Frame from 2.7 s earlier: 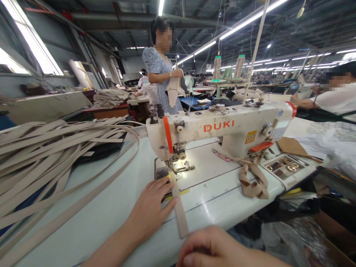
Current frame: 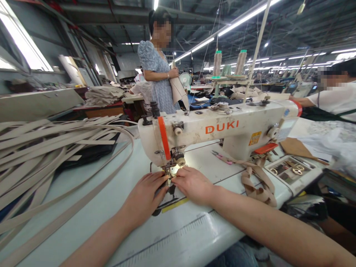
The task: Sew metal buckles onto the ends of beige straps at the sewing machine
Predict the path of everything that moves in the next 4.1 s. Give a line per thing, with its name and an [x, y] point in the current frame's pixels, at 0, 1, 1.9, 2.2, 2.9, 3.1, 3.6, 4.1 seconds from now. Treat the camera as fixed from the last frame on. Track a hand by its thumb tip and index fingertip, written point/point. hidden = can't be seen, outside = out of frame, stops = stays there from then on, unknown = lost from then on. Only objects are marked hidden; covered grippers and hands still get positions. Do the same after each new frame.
left hand: [168, 186]/[170, 180] [163, 163]/[169, 165] [160, 186]/[167, 182] [163, 185]/[170, 182] [162, 183]/[169, 182] [163, 183]/[169, 181] [162, 181]/[168, 179] [162, 180]/[168, 179]

